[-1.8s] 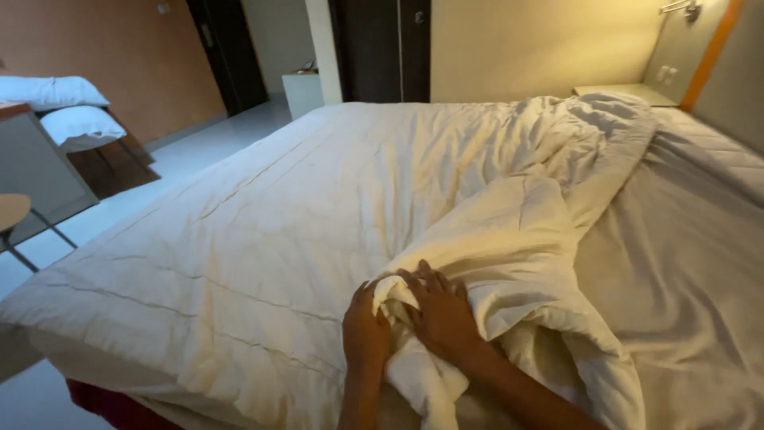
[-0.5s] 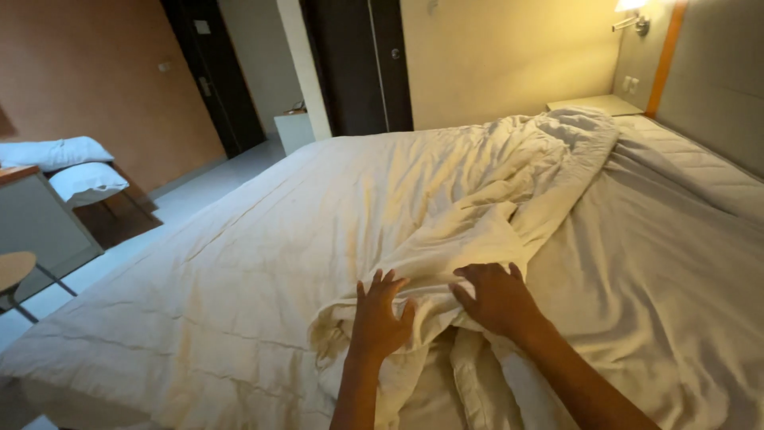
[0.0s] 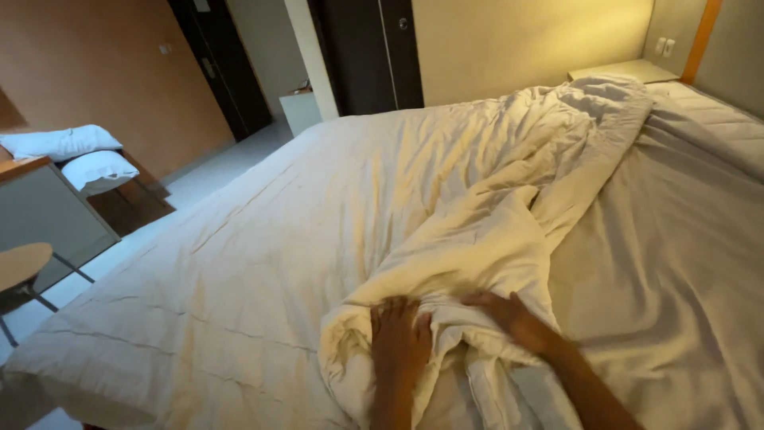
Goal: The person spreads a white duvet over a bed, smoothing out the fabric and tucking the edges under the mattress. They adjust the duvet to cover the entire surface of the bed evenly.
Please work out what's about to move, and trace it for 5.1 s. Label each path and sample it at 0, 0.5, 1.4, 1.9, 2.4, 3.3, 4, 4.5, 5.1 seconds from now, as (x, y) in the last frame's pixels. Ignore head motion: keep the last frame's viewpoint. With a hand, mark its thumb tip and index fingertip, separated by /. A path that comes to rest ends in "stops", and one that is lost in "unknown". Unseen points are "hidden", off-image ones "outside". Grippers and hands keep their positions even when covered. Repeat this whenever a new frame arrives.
white duvet: (364, 239) (374, 237) (371, 246) (357, 243) (356, 250) (381, 236) (374, 235) (379, 239) (348, 237)
left hand: (425, 312)/(413, 298) (441, 312)/(430, 299) (481, 363)/(470, 358) (462, 373)/(450, 374) (435, 341)/(421, 350) (570, 379)/(559, 381) (602, 352)/(586, 330) (465, 313)/(453, 305) (332, 356)/(306, 338)
right hand: (482, 307)/(471, 298) (481, 318)/(478, 298) (516, 344)/(520, 335) (499, 354)/(495, 327) (480, 369)/(482, 338) (631, 378)/(632, 365) (655, 364)/(640, 332) (518, 325)/(511, 305) (400, 341)/(406, 317)

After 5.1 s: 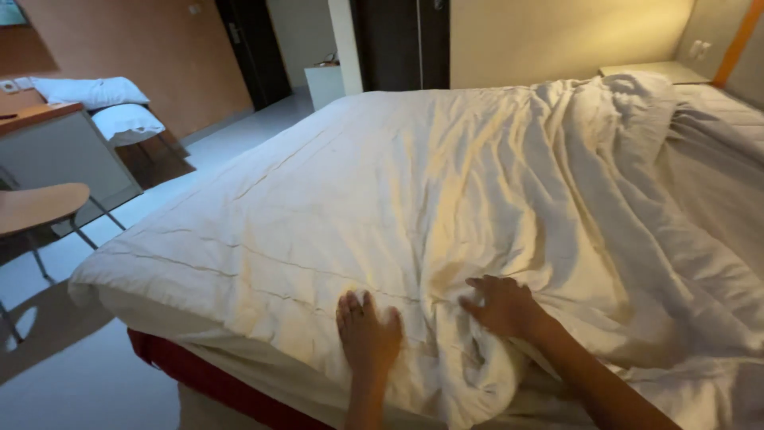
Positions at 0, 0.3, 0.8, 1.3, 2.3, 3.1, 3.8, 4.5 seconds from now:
white duvet: (418, 197) (405, 189) (402, 198) (401, 198) (474, 201) (505, 195) (459, 197) (440, 195)
left hand: (392, 312)/(365, 293) (380, 305)/(355, 291) (370, 315)/(359, 302) (333, 328)/(330, 317) (570, 310)/(579, 290) (738, 335)/(708, 325) (631, 314)/(621, 310) (533, 287)/(525, 287)
right hand: (467, 303)/(469, 281) (441, 328)/(451, 314) (433, 336)/(445, 313) (395, 362)/(419, 334) (740, 363)/outside (757, 381)/outside (636, 353)/(640, 316) (535, 323)/(549, 290)

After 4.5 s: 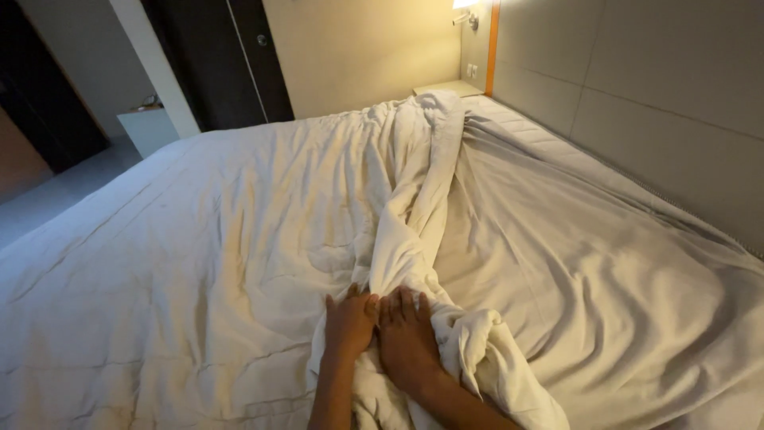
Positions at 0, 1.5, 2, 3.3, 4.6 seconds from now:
white duvet: (269, 239) (308, 226) (295, 227) (258, 241) (327, 231)
left hand: (376, 297)/(372, 299) (456, 297)/(425, 271) (433, 280)/(418, 259) (332, 299)/(329, 278) (464, 268)/(449, 257)
right hand: (379, 331)/(385, 297) (442, 372)/(457, 328) (451, 349)/(458, 311) (369, 380)/(367, 343) (523, 357)/(512, 326)

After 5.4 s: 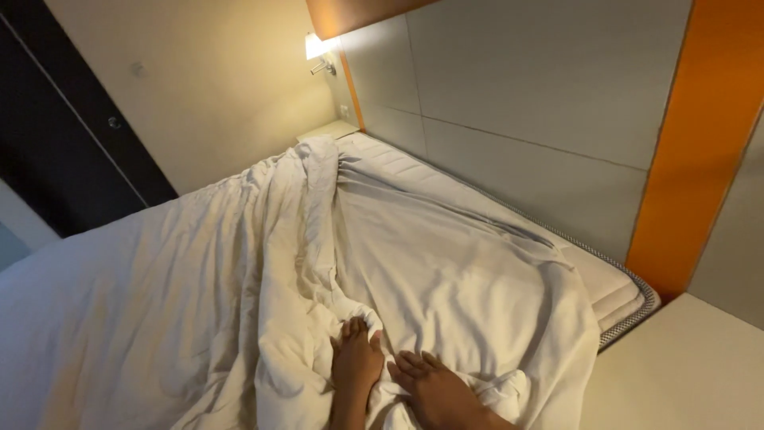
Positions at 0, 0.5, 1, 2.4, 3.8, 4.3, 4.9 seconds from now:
white duvet: (185, 311) (307, 266) (345, 240) (200, 335) (180, 361) (162, 369) (166, 367)
left hand: (379, 332)/(361, 317) (482, 268)/(466, 268) (539, 263)/(518, 257) (290, 374)/(277, 366) (325, 405)/(293, 385) (322, 411)/(288, 390) (309, 400)/(271, 383)
right hand: (406, 400)/(393, 365) (542, 330)/(522, 307) (596, 345)/(583, 317) (333, 378)/(333, 365) (345, 401)/(337, 374) (340, 405)/(335, 373) (321, 392)/(325, 353)

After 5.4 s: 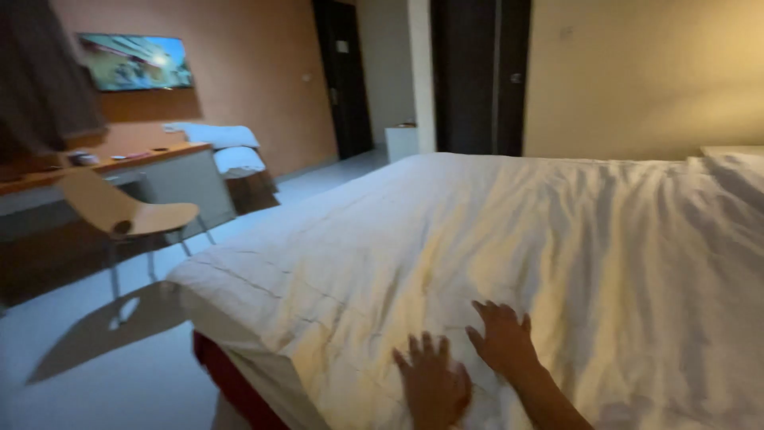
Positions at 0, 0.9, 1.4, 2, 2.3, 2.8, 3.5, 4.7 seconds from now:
white duvet: (525, 263) (472, 246) (341, 80) stops
left hand: (458, 365)/(441, 339) (417, 352)/(390, 323) (192, 403)/(173, 355) (194, 236)/(170, 199) (187, 168)/(165, 141) (185, 139)/(167, 123) (176, 128)/(167, 115) (175, 113)/(176, 105)
right hand: (469, 330)/(476, 300) (424, 318)/(423, 295) (341, 379)/(329, 353) (245, 190)/(250, 166) (242, 128)/(247, 110) (232, 97)/(235, 84) (207, 92)/(207, 79) (203, 92)/(212, 71)

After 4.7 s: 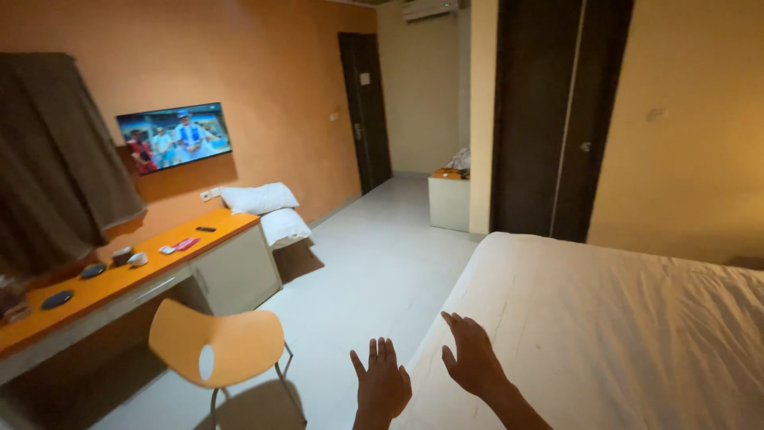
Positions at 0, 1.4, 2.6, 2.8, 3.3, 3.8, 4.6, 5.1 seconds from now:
left hand: (401, 370)/(385, 342) (492, 327)/(487, 297) (457, 313)/(457, 287) (454, 309)/(456, 283) (461, 306)/(469, 284) (498, 302)/(507, 278) (533, 280)/(546, 260) (531, 279)/(546, 260)
right hand: (445, 349)/(447, 313) (540, 335)/(561, 305) (491, 332)/(507, 307) (489, 331)/(506, 308) (504, 342)/(526, 326) (547, 349)/(574, 336) (588, 344)/(625, 343) (577, 342)/(616, 342)

